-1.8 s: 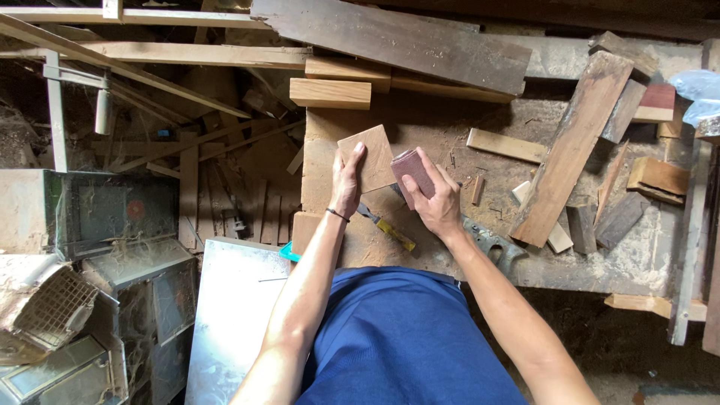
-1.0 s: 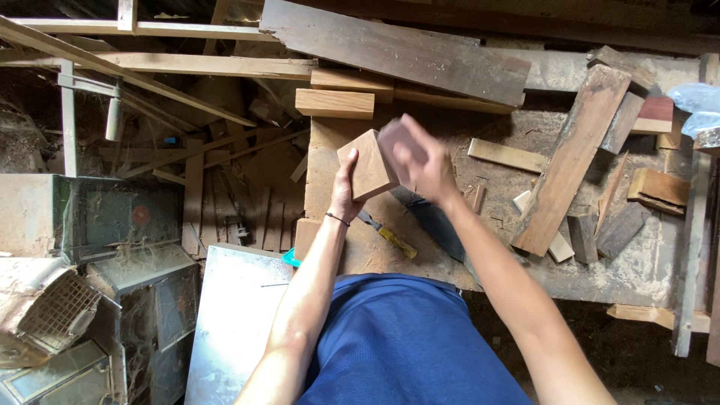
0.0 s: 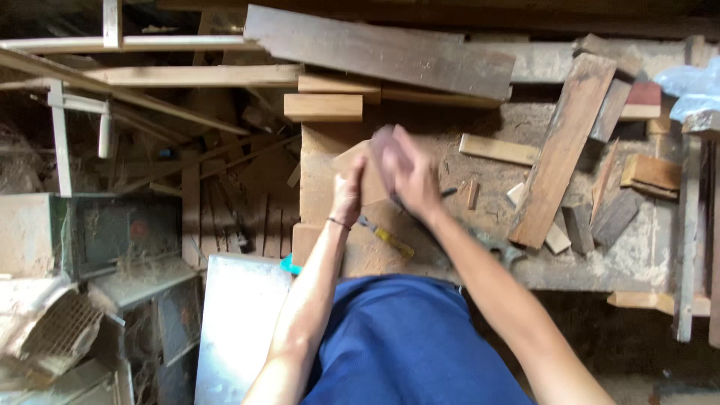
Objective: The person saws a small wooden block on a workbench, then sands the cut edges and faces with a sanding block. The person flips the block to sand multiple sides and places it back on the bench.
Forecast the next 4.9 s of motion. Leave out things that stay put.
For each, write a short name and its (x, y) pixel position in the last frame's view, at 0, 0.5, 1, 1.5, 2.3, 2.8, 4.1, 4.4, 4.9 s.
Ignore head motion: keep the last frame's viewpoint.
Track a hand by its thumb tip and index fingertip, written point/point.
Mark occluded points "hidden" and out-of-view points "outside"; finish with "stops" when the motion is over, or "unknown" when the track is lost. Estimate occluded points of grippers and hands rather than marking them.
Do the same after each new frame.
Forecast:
small square wooden block: (362, 171) (377, 184) (376, 194) (377, 180) (375, 197) (348, 263) (311, 317) stops
maroon sandpaper-wrapped sanding block: (389, 156) (409, 150) (406, 147) (447, 153) (390, 157) stops
left hand: (361, 161)/(371, 161) (382, 167)/(376, 166) (381, 179)/(390, 177) (379, 166)/(364, 170) (350, 199)/(357, 196) (361, 300)/(311, 271) (331, 334)/(291, 342) stops
right hand: (385, 154)/(397, 127) (407, 147)/(412, 132) (405, 145)/(416, 128) (442, 161)/(465, 132) (381, 209)/(388, 183) (356, 259)/(347, 238) (328, 321)/(295, 312) stops

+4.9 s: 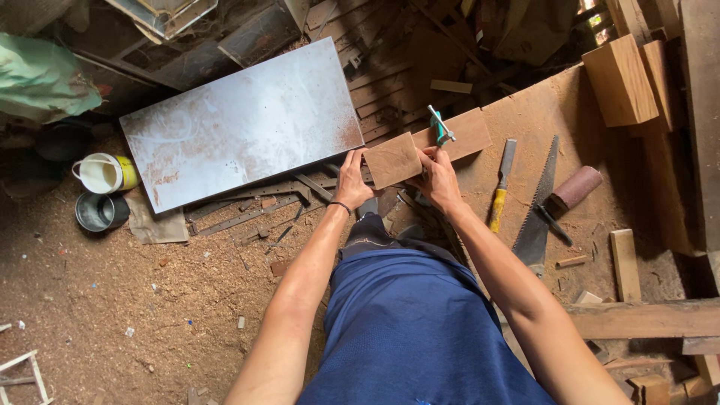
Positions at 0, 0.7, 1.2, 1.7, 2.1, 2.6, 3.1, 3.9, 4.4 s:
small square wooden block: (393, 161) (394, 160) (396, 157) (396, 153) (391, 153) (390, 150) (390, 141) stops
black marker pen: (552, 225) (552, 225) (552, 225) (552, 225) (552, 225) (552, 225) (552, 225) (574, 212) (466, 178)
left hand: (384, 185)/(369, 149) (388, 188)/(372, 149) (375, 191)/(366, 150) (369, 143)/(375, 148) (370, 137)/(377, 158) (366, 136)/(349, 137) (464, 161)/(463, 159) (561, 231)/(567, 202) (476, 181)/(478, 154)
right hand: (408, 183)/(410, 148) (411, 182)/(415, 148) (425, 173)/(421, 145) (431, 131)/(420, 128) (415, 140)/(417, 126) (414, 144)/(423, 127) (523, 206)/(525, 223) (578, 233)/(586, 230) (474, 203)/(480, 195)

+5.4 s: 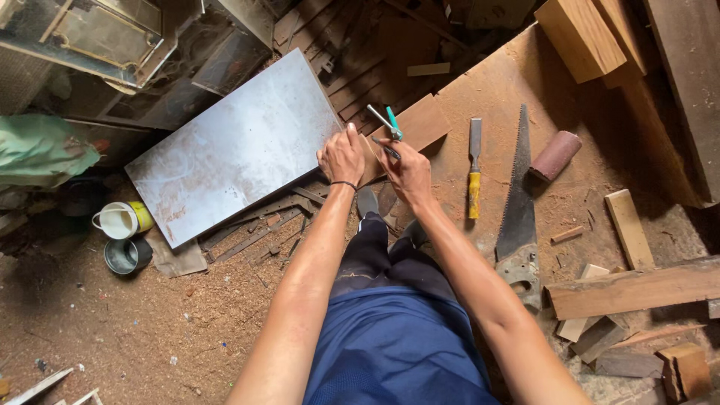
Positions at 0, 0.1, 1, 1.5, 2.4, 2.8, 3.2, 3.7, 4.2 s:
black marker pen: (389, 151) (390, 152) (381, 150) (401, 162) (386, 150) (386, 150) (389, 155) (399, 164) (402, 173)
left hand: (351, 126)/(352, 138) (352, 129)/(356, 151) (350, 129)/(353, 150) (354, 126)/(354, 144) (354, 127)/(356, 146) (353, 132)/(358, 154) (354, 129)/(355, 148) stops
right hand: (382, 153)/(384, 142) (383, 151)/(384, 139) (377, 150)/(379, 141) (398, 162)/(397, 151) (383, 147)/(386, 144) (384, 146)/(384, 139) (387, 153)/(384, 142) (396, 165)/(394, 156) (403, 175)/(396, 163)

